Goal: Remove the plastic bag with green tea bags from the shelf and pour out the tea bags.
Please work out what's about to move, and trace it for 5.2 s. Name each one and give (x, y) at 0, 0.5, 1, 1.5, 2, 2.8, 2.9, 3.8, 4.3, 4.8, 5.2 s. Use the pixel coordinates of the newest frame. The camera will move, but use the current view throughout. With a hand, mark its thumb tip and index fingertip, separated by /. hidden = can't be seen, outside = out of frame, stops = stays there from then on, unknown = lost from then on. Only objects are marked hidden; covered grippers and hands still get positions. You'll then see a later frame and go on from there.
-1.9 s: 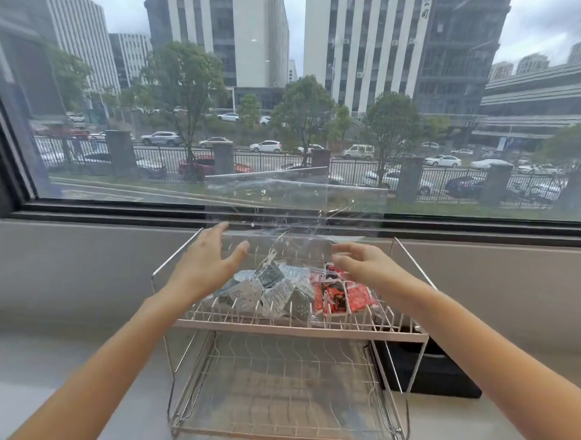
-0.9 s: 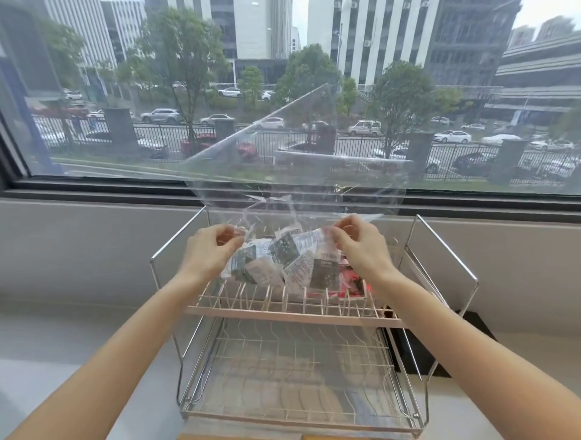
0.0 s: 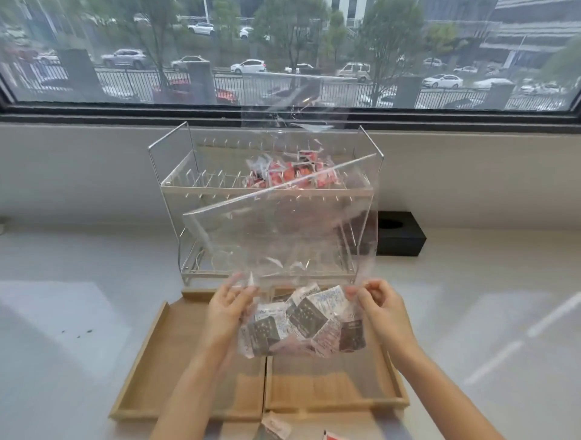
clear plastic bag for green tea bags: (292, 268) (312, 302) (309, 311) (307, 328) (301, 315) (307, 298) (308, 300) (292, 291) (282, 299) (296, 294) (329, 336)
bunch of green tea bags: (302, 322) (303, 348) (302, 353) (296, 359) (297, 362) (307, 363) (306, 361) (301, 354) (299, 353) (300, 354) (333, 379)
left hand: (258, 289)/(248, 272) (267, 288)/(264, 283) (264, 276)/(276, 272) (274, 286)/(268, 264) (273, 292)/(277, 290) (249, 271)/(264, 276) (245, 271)/(259, 276) (253, 282)/(257, 265) (275, 371)/(251, 324) (265, 348)/(260, 347) (293, 396)/(280, 349)
right hand: (353, 289)/(355, 293) (369, 291)/(365, 281) (376, 199)/(360, 195) (270, 291)/(272, 309) (300, 245)/(299, 243) (357, 230)/(351, 245) (367, 247)/(367, 263) (348, 345)/(350, 323) (339, 352)/(347, 336) (353, 363)/(353, 347) (395, 384)/(397, 368)

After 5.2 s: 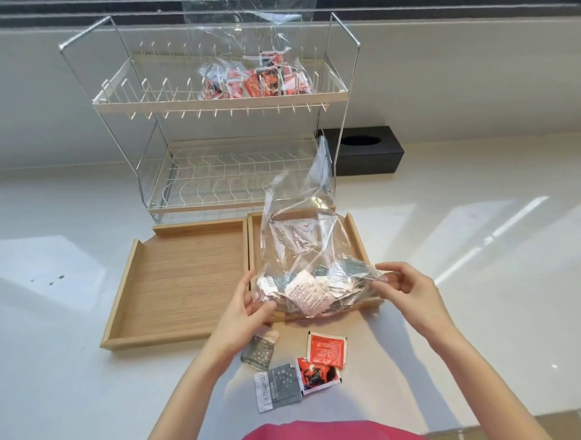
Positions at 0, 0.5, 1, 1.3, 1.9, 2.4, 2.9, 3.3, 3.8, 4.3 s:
clear plastic bag for green tea bags: (307, 249) (310, 243) (303, 214) (299, 193) (306, 95) (283, 81) (277, 89) (275, 201) (285, 257) (285, 250)
bunch of green tea bags: (313, 288) (313, 267) (300, 233) (288, 234) (302, 253) stops
left hand: (277, 306)/(260, 268) (238, 276)/(251, 269) (212, 208)/(227, 211) (200, 175)/(219, 181) (144, 16)/(173, 20) outside outside/(113, 2) (166, 211)/(180, 227) (219, 323)/(218, 314) (222, 254)/(207, 246)
right hand: (371, 285)/(373, 270) (388, 248)/(392, 250) (394, 169)/(398, 184) (407, 127)/(410, 143) outside outside/(422, 6) outside (374, 204)/(379, 212) (353, 309)/(356, 289) (347, 229)/(343, 234)

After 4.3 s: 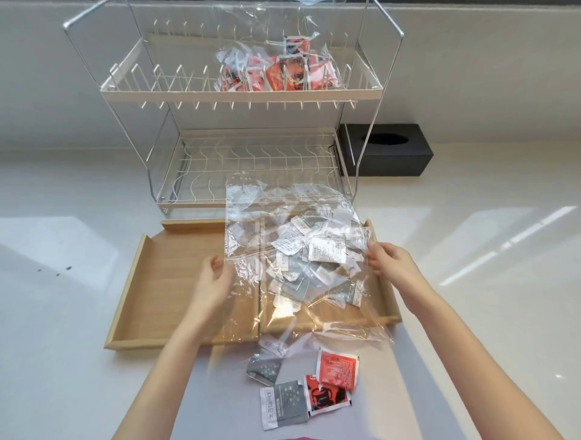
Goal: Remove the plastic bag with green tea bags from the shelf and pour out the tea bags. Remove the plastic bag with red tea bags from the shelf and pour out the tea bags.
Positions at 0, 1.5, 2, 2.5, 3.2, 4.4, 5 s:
clear plastic bag for green tea bags: (300, 259) (316, 288) (400, 273) (407, 226) (403, 232) (399, 214) (409, 211)
left hand: (233, 260)/(217, 249) (221, 254)/(219, 252) (376, 243)/(361, 215) (405, 194)/(382, 167) (423, 205)/(397, 187) (414, 195)/(393, 171) (386, 163)/(362, 119)
right hand: (368, 241)/(362, 245) (443, 244)/(461, 246) (507, 221)/(507, 204) (473, 180)/(474, 167) (440, 199)/(431, 185) (429, 192)/(432, 166) (399, 174)/(411, 123)

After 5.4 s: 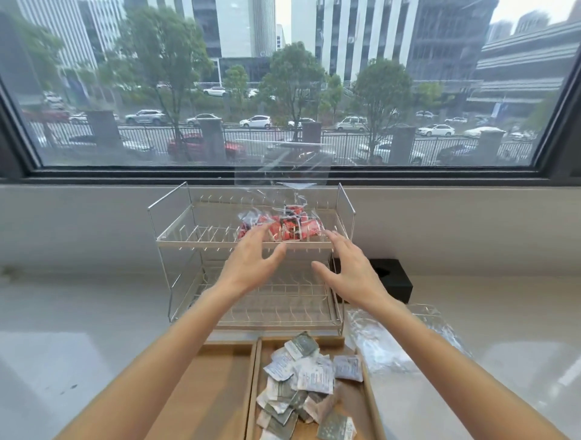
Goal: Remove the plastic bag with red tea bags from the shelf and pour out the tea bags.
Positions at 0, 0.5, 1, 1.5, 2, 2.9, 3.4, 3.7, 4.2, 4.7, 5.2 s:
clear plastic bag for red tea bags: (282, 191) (282, 191) (282, 191) (278, 186) (252, 169) (225, 369) (215, 377) (208, 387) (206, 395) (208, 379) (208, 371)
bunch of red tea bags: (283, 226) (283, 226) (279, 227) (275, 219) (244, 240) outside outside outside outside outside outside
left hand: (286, 239)/(271, 215) (239, 191)/(229, 180) (251, 208)/(231, 198) (235, 192)/(235, 193) (191, 191)/(196, 193) (153, 382)/(160, 371) (142, 333)/(148, 328) (155, 335)/(162, 339) (154, 352)/(171, 345) (158, 348)/(168, 336) (144, 325)/(161, 331)
right hand: (310, 259)/(323, 223) (299, 200)/(312, 182) (298, 214)/(317, 211) (307, 195)/(304, 194) (302, 197)/(295, 200) (296, 405)/(286, 398) (307, 340)/(299, 338) (323, 261)/(305, 260) (180, 331)/(188, 355) (195, 299)/(190, 310) (206, 266)/(205, 302)

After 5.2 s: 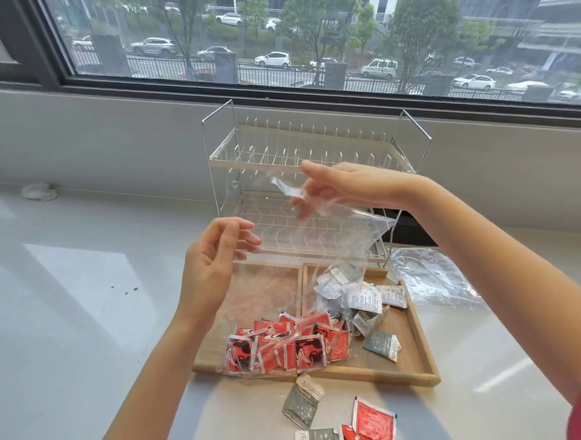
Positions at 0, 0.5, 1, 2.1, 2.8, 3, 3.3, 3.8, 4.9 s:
clear plastic bag for red tea bags: (295, 272) (298, 271) (296, 270) (277, 275) (258, 277) (258, 298) (260, 298) (253, 306) (270, 179)
bunch of red tea bags: (287, 344) (287, 344) (286, 344) (288, 345) (266, 327) (264, 336) (265, 335) (258, 312) (255, 313)
left hand: (237, 222)/(255, 229) (234, 222)/(253, 230) (214, 215)/(235, 221) (277, 366)/(239, 313) (216, 347)/(210, 308) (214, 357)/(205, 325) (209, 364)/(216, 335) (183, 287)/(196, 280) (163, 123)/(176, 119)
right hand: (300, 168)/(289, 209) (352, 185)/(351, 191) (382, 182)/(380, 189) (332, 350)/(332, 311) (315, 322)/(315, 299) (312, 329)/(312, 314) (317, 326)/(316, 312) (318, 266)/(312, 265) (358, 108)/(350, 112)

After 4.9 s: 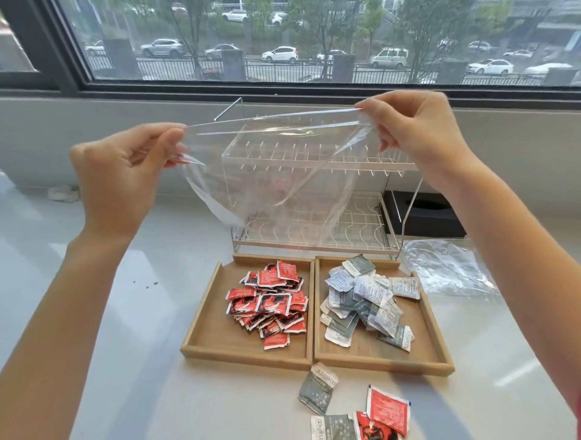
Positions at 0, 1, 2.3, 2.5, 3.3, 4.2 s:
clear plastic bag for red tea bags: (281, 172) (318, 303) (320, 311) (329, 302) (422, 277) (516, 268)
left hand: (181, 123)/(193, 118) (260, 346)/(260, 336) (260, 274)/(268, 257) (260, 270)/(264, 257) (340, 234)/(347, 234) (443, 230)/(450, 227)
right hand: (366, 100)/(358, 105) (382, 340)/(387, 329) (389, 276)/(383, 259) (401, 269)/(397, 249) (514, 236)/(515, 239) (580, 231)/(569, 232)

